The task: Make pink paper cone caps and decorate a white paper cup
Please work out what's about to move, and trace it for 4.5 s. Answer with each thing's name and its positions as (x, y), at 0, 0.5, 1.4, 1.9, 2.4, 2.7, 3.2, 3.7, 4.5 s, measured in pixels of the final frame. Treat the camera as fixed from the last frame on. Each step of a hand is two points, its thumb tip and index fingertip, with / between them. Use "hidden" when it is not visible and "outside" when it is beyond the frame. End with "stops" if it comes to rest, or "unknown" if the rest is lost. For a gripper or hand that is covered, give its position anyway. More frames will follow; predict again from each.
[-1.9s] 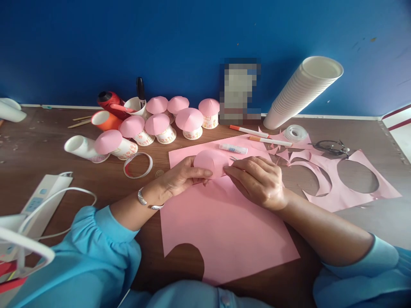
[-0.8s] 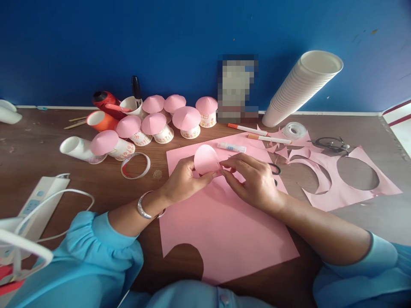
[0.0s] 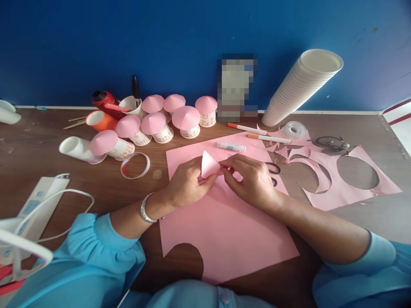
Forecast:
black-handled scissors: (269, 171) (269, 171) (269, 171) (269, 171) (269, 171) (264, 170) (258, 168) (252, 166) (270, 165)
left hand: (216, 172)/(217, 172) (215, 170)/(216, 171) (213, 168)/(215, 168) (213, 168)/(214, 166) (215, 169)/(214, 172) (219, 171)/(218, 172) (211, 160)/(217, 153) (208, 160)/(216, 161) (208, 161)/(214, 154)
right hand: (227, 167)/(219, 167) (226, 168)/(219, 168) (225, 165)/(221, 167) (222, 167)/(220, 168) (226, 164)/(225, 170) (232, 162)/(230, 169) (233, 163)/(227, 166) (260, 164)/(262, 167) (283, 174)/(272, 161)

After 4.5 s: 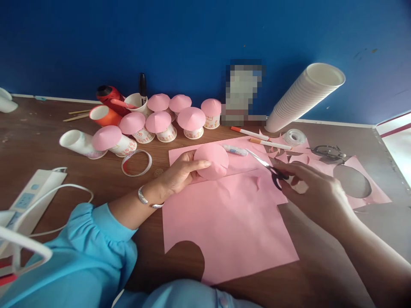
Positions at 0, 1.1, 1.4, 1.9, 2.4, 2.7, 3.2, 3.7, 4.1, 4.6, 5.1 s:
pink paper cone cap: (211, 161) (214, 166) (212, 166) (211, 163) (211, 164) (212, 165) (215, 167) (215, 169) (215, 169) (214, 168) (210, 165)
black-handled scissors: (271, 169) (251, 194) (252, 193) (250, 193) (257, 195) (255, 195) (250, 196) (247, 195) (247, 195) (246, 194) (250, 184)
left hand: (212, 163)/(218, 156) (214, 170)/(218, 171) (213, 169)/(219, 171) (211, 166)/(221, 162) (212, 167)/(221, 156) (213, 171)/(222, 168) (215, 173)/(221, 177) (215, 174)/(221, 179) (215, 174)/(220, 181) (215, 174)/(220, 181) (212, 170)/(220, 170)
right hand: (283, 179)/(273, 166) (254, 197)/(243, 194) (255, 197)/(243, 194) (252, 199)/(240, 192) (261, 201)/(247, 200) (259, 199)/(249, 204) (255, 198)/(242, 194) (253, 198)/(239, 193) (253, 198)/(239, 193) (253, 198)/(239, 190) (258, 189)/(245, 184)

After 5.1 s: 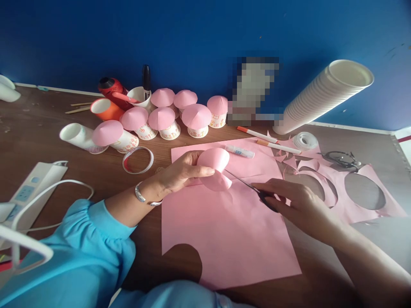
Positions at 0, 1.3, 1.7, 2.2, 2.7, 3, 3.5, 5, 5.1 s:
pink paper cone cap: (215, 168) (217, 172) (224, 174) (222, 176) stops
black-handled scissors: (256, 190) (271, 170) stops
left hand: (217, 173)/(225, 173) (218, 159)/(207, 162) (224, 172)/(207, 175) (223, 171)/(207, 172) (222, 171)/(219, 163) (223, 172)/(218, 165) (226, 173)/(218, 172) (227, 183)/(220, 181) (226, 181)/(221, 179)
right hand: (263, 194)/(250, 188) (229, 168)/(230, 172) (225, 172)/(228, 176) (224, 175)/(228, 181) (224, 174)/(227, 183) (228, 173)/(227, 183) (223, 172)/(229, 184) (224, 173)/(232, 180) (224, 172)/(232, 181)

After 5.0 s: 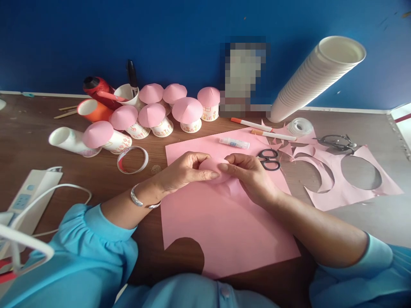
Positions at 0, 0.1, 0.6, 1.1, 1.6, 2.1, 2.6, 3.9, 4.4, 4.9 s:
pink paper cone cap: (215, 170) (215, 170) (212, 168) (214, 170) (211, 170) (210, 166) (210, 163) (214, 167) (213, 166) (213, 163)
left hand: (222, 175)/(215, 173) (220, 173)/(216, 172) (217, 165)/(220, 166) (219, 171)/(222, 173) (215, 167)/(218, 169) (214, 168)/(216, 165) (215, 168)/(214, 167) (217, 165)/(222, 164) (215, 162)/(218, 162) (211, 155)/(214, 159)
right hand: (218, 165)/(227, 172) (218, 164)/(228, 173) (221, 167)/(225, 176) (215, 176)/(222, 182) (218, 169)/(222, 178) (216, 171)/(221, 179) (218, 170)/(222, 176) (215, 167)/(216, 176) (218, 167)/(218, 174) (219, 167)/(222, 173)

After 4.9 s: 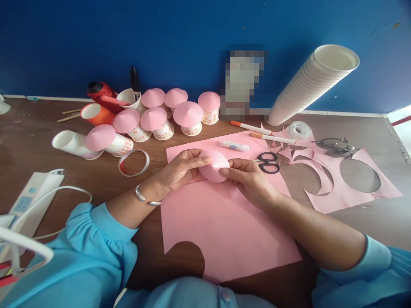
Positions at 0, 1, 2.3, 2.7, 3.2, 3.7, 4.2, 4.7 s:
pink paper cone cap: (213, 166) (213, 163) (215, 167) (214, 165) (214, 159) (207, 178) (205, 201) (231, 187)
large pink paper sheet with corner cutout: (227, 227) (227, 227) (227, 227) (227, 227) (227, 227) (227, 227) (227, 227) (218, 221)
left hand: (212, 158)/(214, 162) (212, 157)/(216, 161) (213, 161)/(217, 164) (212, 158)/(215, 161) (211, 155)/(221, 157) (207, 173)/(220, 167) (190, 204)/(196, 195) (181, 269)/(190, 244)
right hand: (219, 169)/(223, 176) (232, 153)/(222, 171) (228, 155)/(229, 176) (222, 164)/(230, 175) (222, 164)/(226, 173) (214, 189)/(216, 188) (207, 212)/(212, 209) (237, 193)/(235, 189)

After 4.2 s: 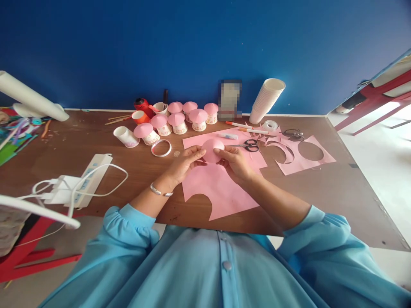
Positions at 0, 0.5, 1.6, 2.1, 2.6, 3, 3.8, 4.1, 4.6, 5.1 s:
pink paper cone cap: (213, 151) (226, 146) (214, 132) (213, 136) (209, 135) stops
left hand: (206, 150)/(207, 154) (196, 213)/(202, 195) (208, 133)/(208, 135) (210, 135)/(210, 137) (207, 131)/(212, 134) (209, 134)/(212, 137) (208, 132)/(213, 136) (210, 134)/(213, 138) (207, 131)/(213, 136) (204, 128)/(208, 133)
right hand: (214, 150)/(216, 157) (228, 144)/(228, 150) (216, 130)/(215, 137) (213, 135)/(212, 140) (213, 139)/(214, 145) (212, 138)/(212, 142) (212, 139)/(211, 143) (212, 138)/(212, 144) (214, 137)/(215, 144) (212, 140)/(213, 146)

